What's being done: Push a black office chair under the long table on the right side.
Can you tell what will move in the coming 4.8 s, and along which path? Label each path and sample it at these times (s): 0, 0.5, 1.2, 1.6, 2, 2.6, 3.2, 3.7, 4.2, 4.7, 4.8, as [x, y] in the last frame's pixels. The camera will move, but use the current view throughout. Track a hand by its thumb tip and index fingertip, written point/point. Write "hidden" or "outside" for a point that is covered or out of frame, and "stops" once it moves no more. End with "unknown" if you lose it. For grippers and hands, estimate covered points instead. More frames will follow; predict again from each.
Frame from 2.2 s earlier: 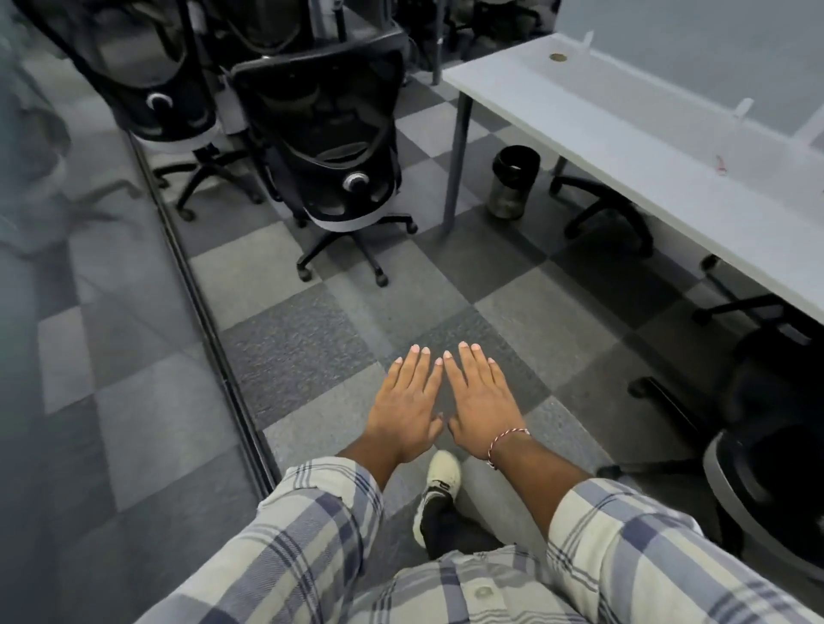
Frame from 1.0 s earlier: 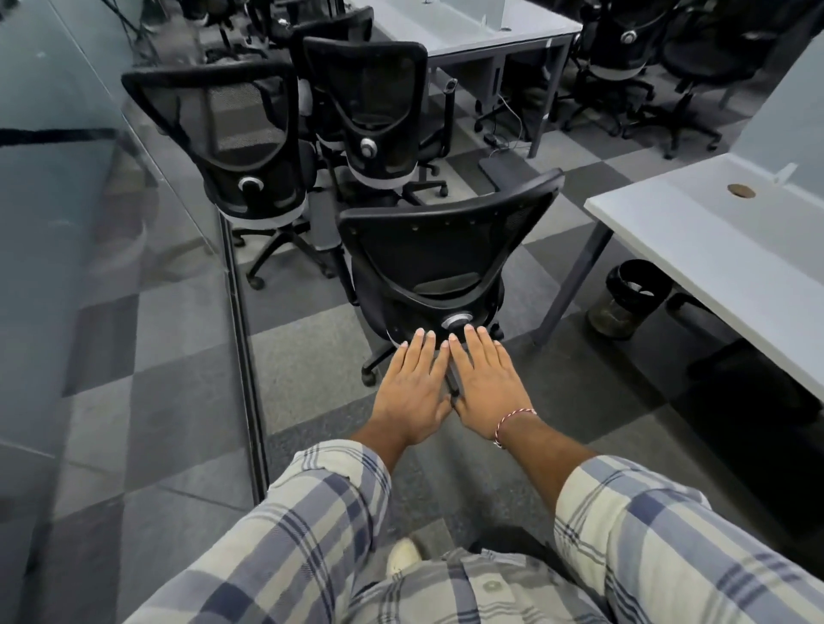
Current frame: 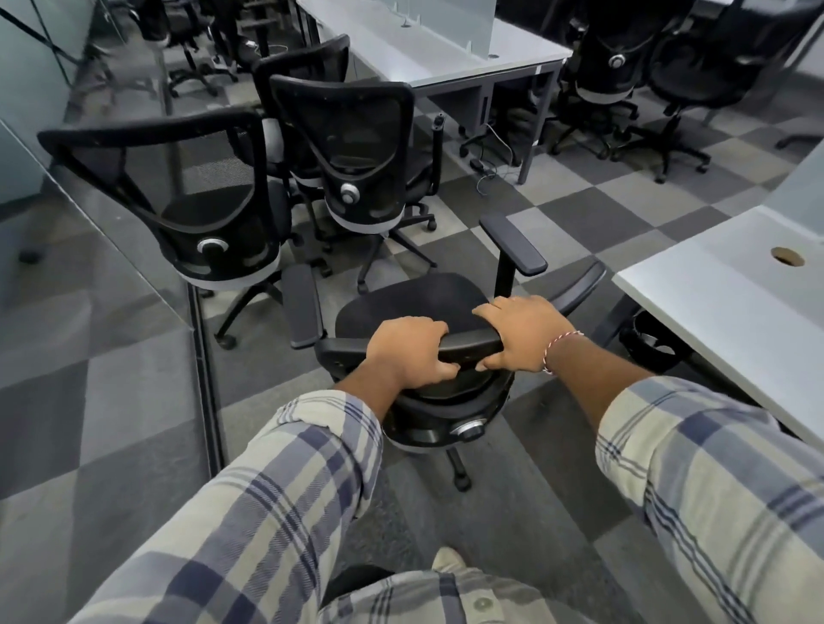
black mesh-back office chair: [431, 354] [426, 365] [435, 405] [449, 450] [459, 498] [463, 528] [476, 448] [490, 404] [462, 383] [410, 405] [400, 414]
left hand: [458, 361]/[439, 343] [424, 378]/[410, 359] [408, 451]/[393, 422] [415, 534]/[400, 498] outside/[388, 589] outside/[366, 579] [398, 461]/[393, 427] [423, 373]/[418, 342] [380, 326]/[385, 301] [317, 319]/[338, 300] [309, 323]/[334, 308]
right hand: [475, 363]/[476, 309] [450, 375]/[470, 354] [418, 452]/[451, 434] [431, 531]/[469, 520] outside outside [441, 506]/[494, 508] [451, 412]/[500, 417] [389, 362]/[424, 380] [298, 352]/[316, 380] [288, 355]/[304, 386]

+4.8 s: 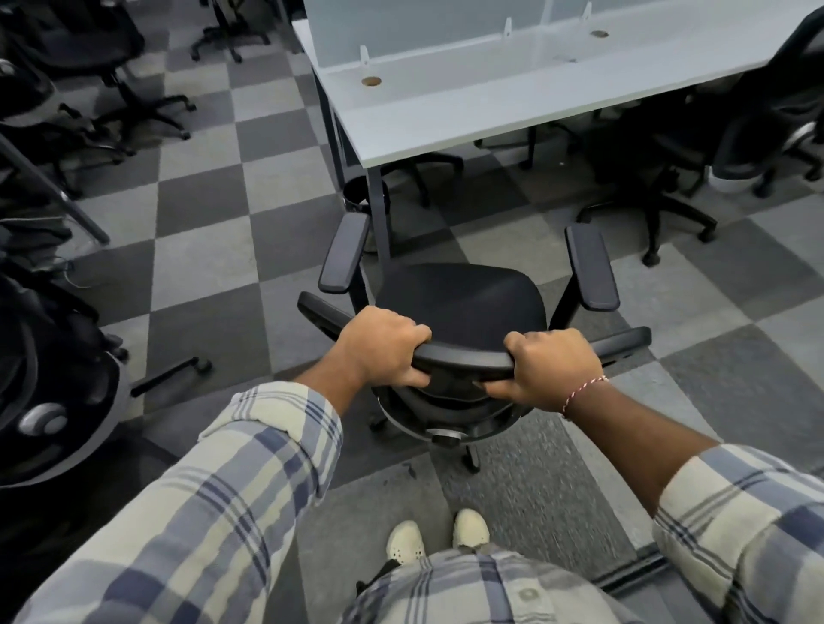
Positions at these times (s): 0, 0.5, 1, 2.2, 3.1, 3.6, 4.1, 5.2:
black mesh-back office chair: [460, 354] [488, 349] [529, 316] [587, 202] [611, 214] [636, 255] [643, 269] [615, 236]
left hand: [427, 371]/[411, 342] [459, 354]/[446, 323] [512, 304]/[502, 272] [630, 136]/[613, 123] [712, 157]/[697, 146] [772, 213]/[747, 199] [781, 242]/[758, 229] [730, 192]/[711, 180]
right hand: [478, 383]/[520, 357] [503, 372]/[549, 353] [566, 314]/[613, 300] [663, 139]/[691, 126] [752, 148]/[766, 133] [816, 205]/outside outside [809, 156]/[796, 141]

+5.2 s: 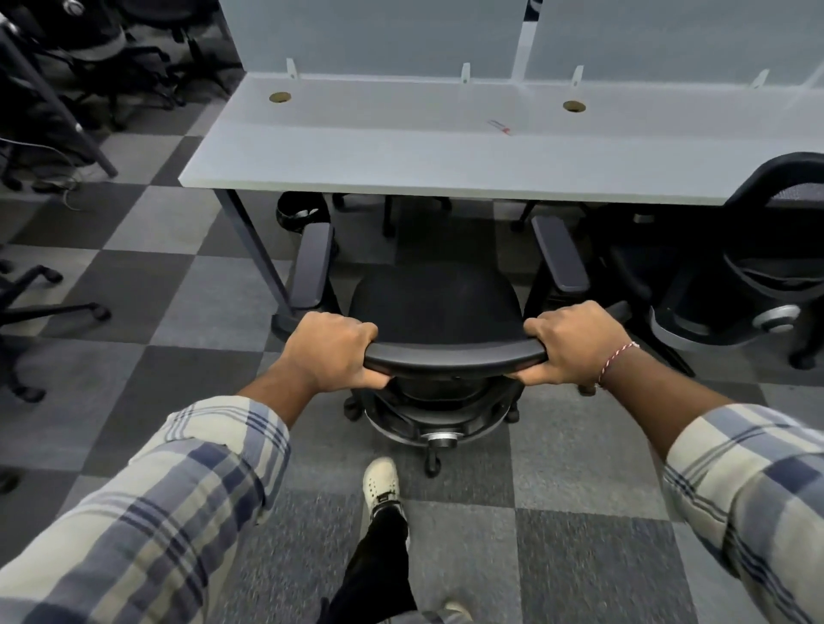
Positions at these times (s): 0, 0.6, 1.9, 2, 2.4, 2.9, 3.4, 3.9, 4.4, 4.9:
black mesh-back office chair: [438, 354] [406, 269] [399, 268] stops
black mesh-back office chair: [734, 264] [734, 264] [734, 264] [734, 264] [734, 264] [734, 264] outside outside [823, 330] [821, 284]
left hand: [388, 378]/[355, 353] [338, 225]/[327, 202] [584, 314]/[610, 259] [622, 319]/[648, 264] [728, 310]/[754, 257] outside outside outside outside outside
right hand: [511, 376]/[541, 343] [433, 223]/[458, 204] [614, 321]/[627, 266] [653, 323]/[668, 270] [751, 320]/[771, 266] outside outside outside outside outside

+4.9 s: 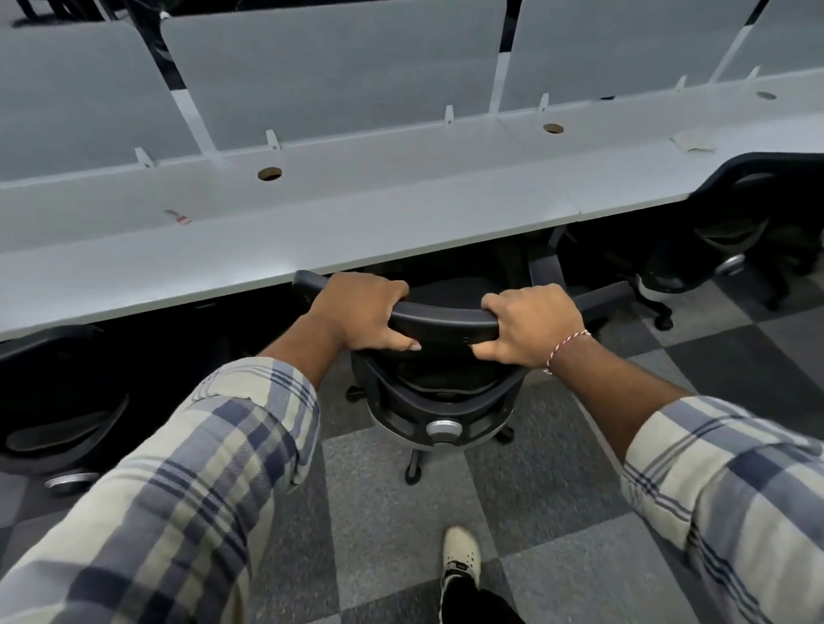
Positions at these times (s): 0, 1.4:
black mesh-back office chair: [440, 347] [462, 276]
left hand: [419, 344]/[395, 310] [436, 234]/[405, 224]
right hand: [471, 342]/[487, 313] [515, 224]/[524, 198]

